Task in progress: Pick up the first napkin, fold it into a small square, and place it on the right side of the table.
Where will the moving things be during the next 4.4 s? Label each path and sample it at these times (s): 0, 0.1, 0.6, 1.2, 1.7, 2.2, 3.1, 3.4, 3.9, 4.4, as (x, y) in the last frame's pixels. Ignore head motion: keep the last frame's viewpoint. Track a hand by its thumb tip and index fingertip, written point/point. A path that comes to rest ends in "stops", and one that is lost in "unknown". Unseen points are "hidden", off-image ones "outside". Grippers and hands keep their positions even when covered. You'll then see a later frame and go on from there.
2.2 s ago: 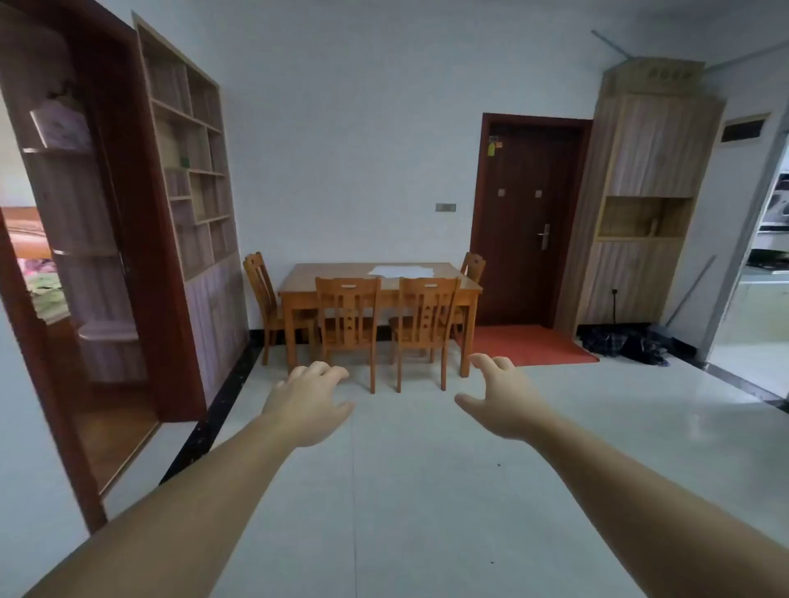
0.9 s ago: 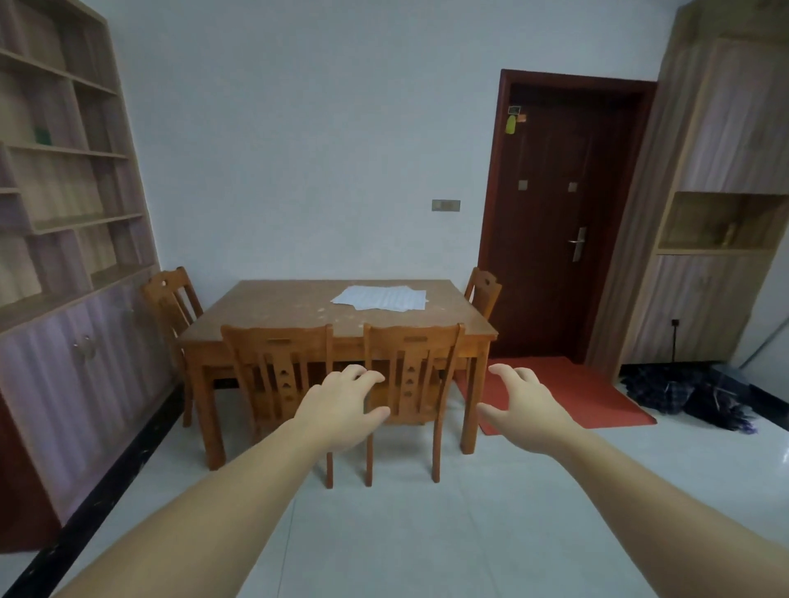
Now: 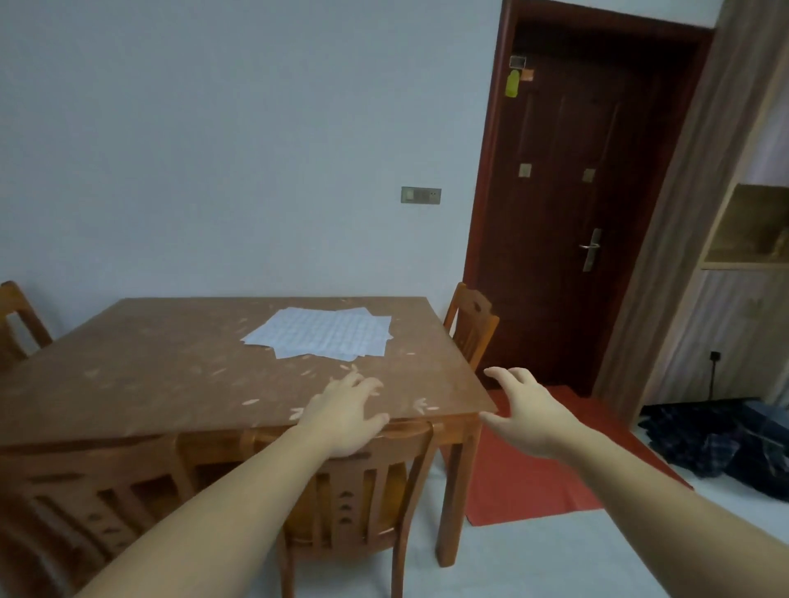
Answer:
white checked napkin: (318, 333) (318, 333) (318, 333) (318, 333) (318, 333) (330, 333) (396, 348) (412, 367) (403, 375) (397, 332)
left hand: (389, 411)/(385, 381) (410, 386)/(403, 360) (412, 314)/(400, 305) (373, 338)/(362, 337) (367, 348)/(356, 347) (370, 344)/(360, 338) (380, 347)/(377, 346) (410, 340)/(403, 341) (403, 301)/(404, 304) (377, 275)/(383, 274)
right hand: (477, 409)/(485, 365) (483, 381)/(489, 350) (458, 307)/(459, 292) (394, 343)/(388, 336) (375, 355)/(373, 350) (378, 349)/(375, 352) (428, 350)/(428, 350) (432, 345)/(438, 352) (404, 330)/(398, 331) (417, 277)/(427, 283)

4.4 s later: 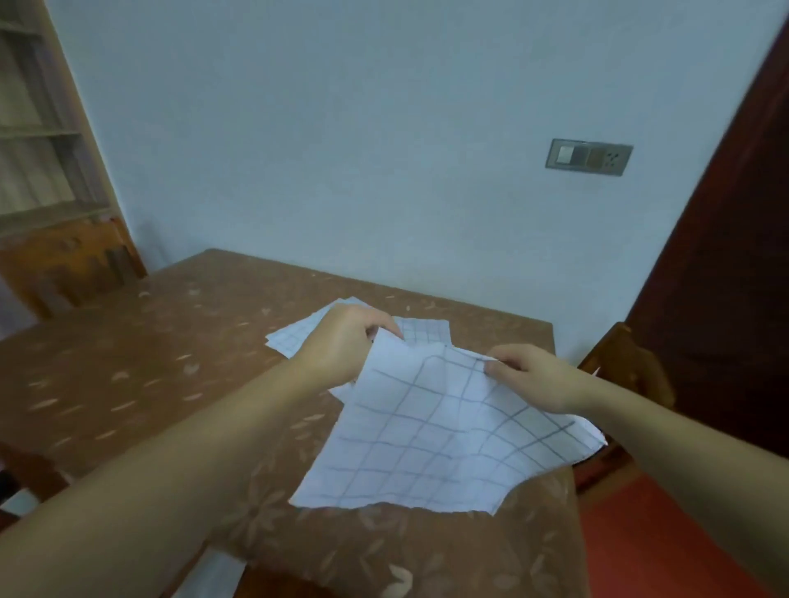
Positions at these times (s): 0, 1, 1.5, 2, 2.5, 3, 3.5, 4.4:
white checked napkin: (438, 432) (433, 463) (423, 463) (390, 446) (397, 402) (395, 362) (424, 399) (448, 412)
left hand: (382, 346)/(397, 346) (493, 322)/(516, 330) (435, 266)/(422, 305) (326, 334)/(320, 325) (270, 267)/(247, 250) (291, 213)/(303, 230) (317, 253)/(331, 254) (331, 332)/(349, 323)
right hand: (485, 361)/(505, 381) (521, 438)/(510, 428) (463, 310)/(453, 324) (431, 305)/(428, 298) (504, 253)/(494, 252) (532, 267)/(514, 270) (581, 226)/(534, 261) (548, 277)/(519, 298)

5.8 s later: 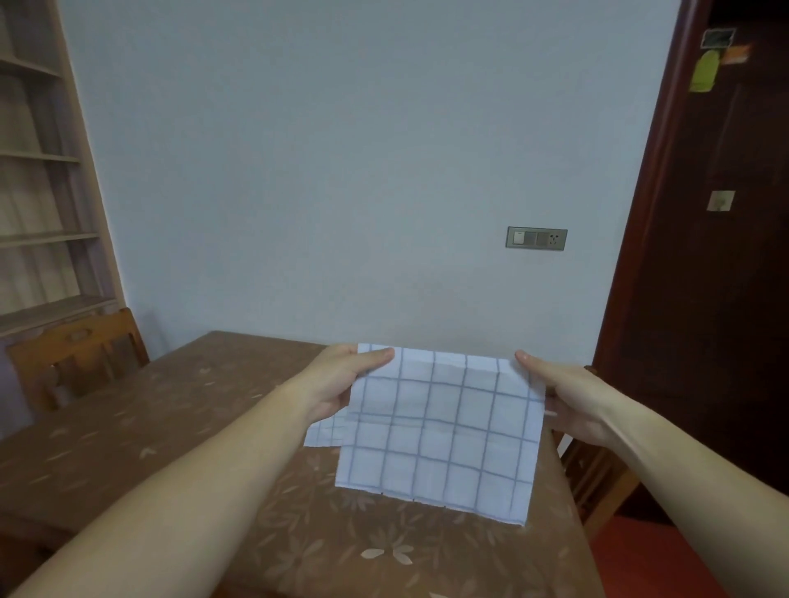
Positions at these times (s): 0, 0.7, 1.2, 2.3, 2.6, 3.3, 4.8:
white checked napkin: (441, 432) (449, 407) (448, 398) (414, 394) (435, 428) (422, 415) (458, 370)
left hand: (395, 355)/(396, 367) (384, 349)/(384, 357) (378, 331)/(377, 337) (390, 298)/(382, 308) (437, 319)/(427, 323) (418, 298)/(416, 307) (419, 344)/(420, 353)
right hand: (513, 358)/(501, 375) (527, 350)/(527, 341) (533, 346)/(531, 337) (518, 384)/(520, 390) (431, 338)/(431, 350) (454, 373)/(462, 390) (495, 350)/(492, 351)

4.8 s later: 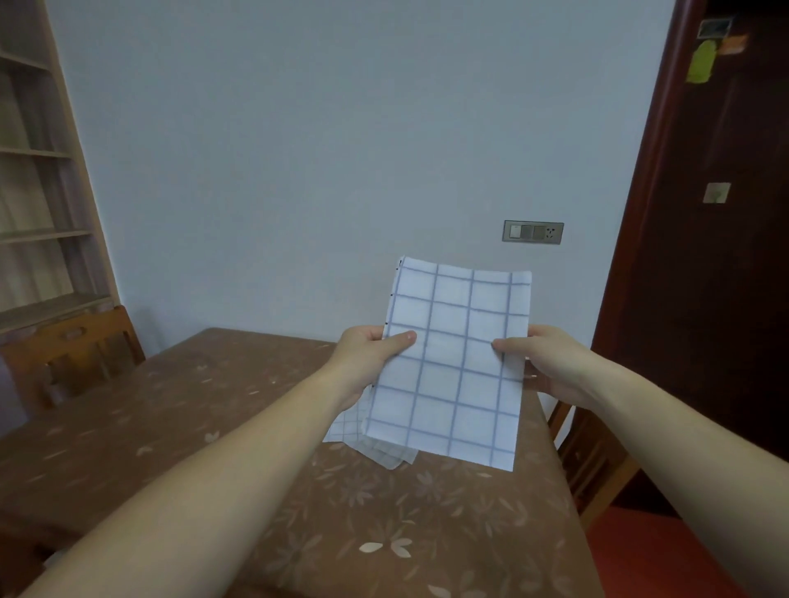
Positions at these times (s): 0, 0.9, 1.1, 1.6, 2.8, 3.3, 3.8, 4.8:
white checked napkin: (454, 364) (449, 369) (446, 364) (435, 355) (471, 365) (464, 359) (461, 359) (459, 320)
left hand: (414, 338)/(416, 348) (399, 317)/(396, 329) (398, 313)/(397, 320) (398, 297)/(396, 307) (431, 301)/(425, 317) (449, 305)/(450, 316) (423, 275)/(390, 322) (422, 281)/(400, 323)
right hand: (491, 343)/(489, 345) (511, 316)/(524, 306) (505, 326)/(514, 305) (504, 337)/(501, 323) (496, 281)/(493, 313) (500, 274)/(490, 311) (521, 273)/(514, 322) (487, 298)/(507, 341)

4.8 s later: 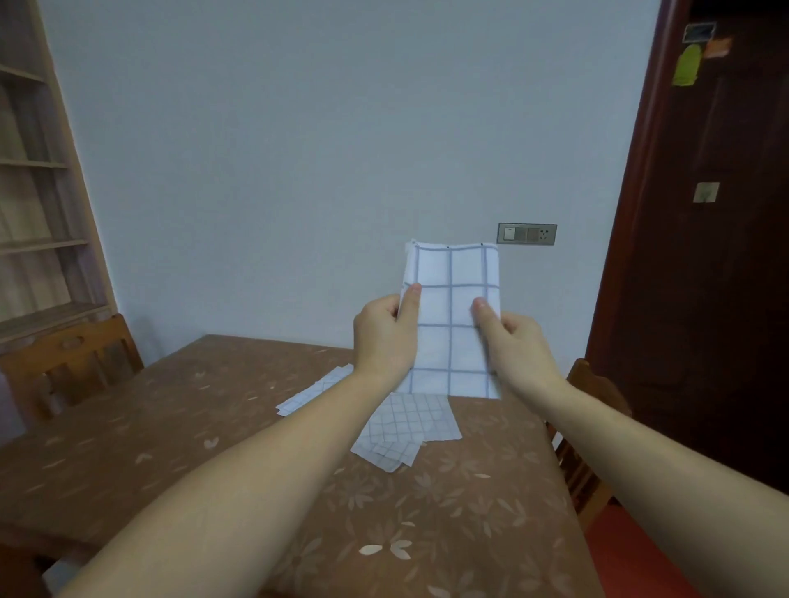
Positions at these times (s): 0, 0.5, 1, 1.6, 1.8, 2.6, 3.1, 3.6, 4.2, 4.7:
white checked napkin: (450, 321) (458, 302) (450, 300) (462, 302) (452, 317) (451, 341) (456, 343) (488, 388) (482, 388) (454, 370)
left hand: (414, 283)/(393, 325) (444, 300)/(443, 329) (428, 298)/(436, 308) (418, 312)/(430, 310) (412, 314)/(423, 310) (410, 298)/(432, 323) (439, 329)/(440, 326) (476, 367)/(470, 355) (465, 324)/(461, 353) (434, 312)/(426, 344)
right hand: (477, 299)/(497, 341) (495, 294)/(499, 341) (474, 300)/(485, 331) (491, 320)/(498, 329) (492, 323)/(461, 313) (485, 340)/(476, 334) (491, 354)/(478, 313) (468, 321)/(483, 356) (472, 312)/(469, 331) (464, 331)/(483, 364)

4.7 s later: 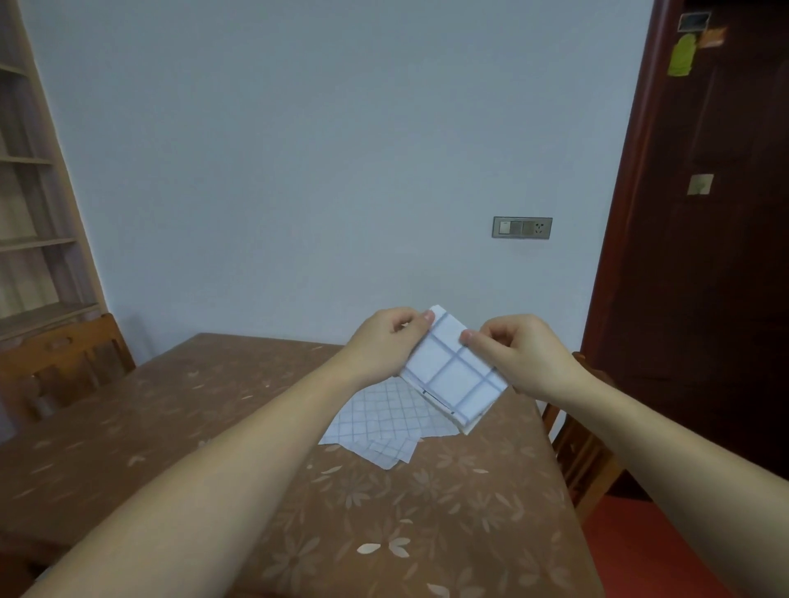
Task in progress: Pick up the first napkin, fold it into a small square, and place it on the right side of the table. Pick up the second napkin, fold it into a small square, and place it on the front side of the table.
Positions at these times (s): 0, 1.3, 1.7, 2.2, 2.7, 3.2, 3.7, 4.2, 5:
white checked napkin: (452, 369) (453, 406) (515, 430) (538, 464) (531, 467) (526, 437) (522, 427) stops
left hand: (431, 309)/(423, 342) (438, 365)/(428, 372) (488, 406)/(492, 420) (530, 486)/(537, 493) (516, 486)/(523, 494) (507, 452)/(515, 454) (511, 440)/(511, 440) (511, 440)/(510, 440) (395, 439)/(386, 426)
right hand: (462, 329)/(481, 362) (479, 389)/(473, 405) (510, 458)/(498, 458) (549, 492)/(539, 490) (551, 498)/(548, 497) (545, 454)/(539, 454) (541, 441)/(535, 441) (541, 435)/(539, 435) (451, 430)/(448, 430)

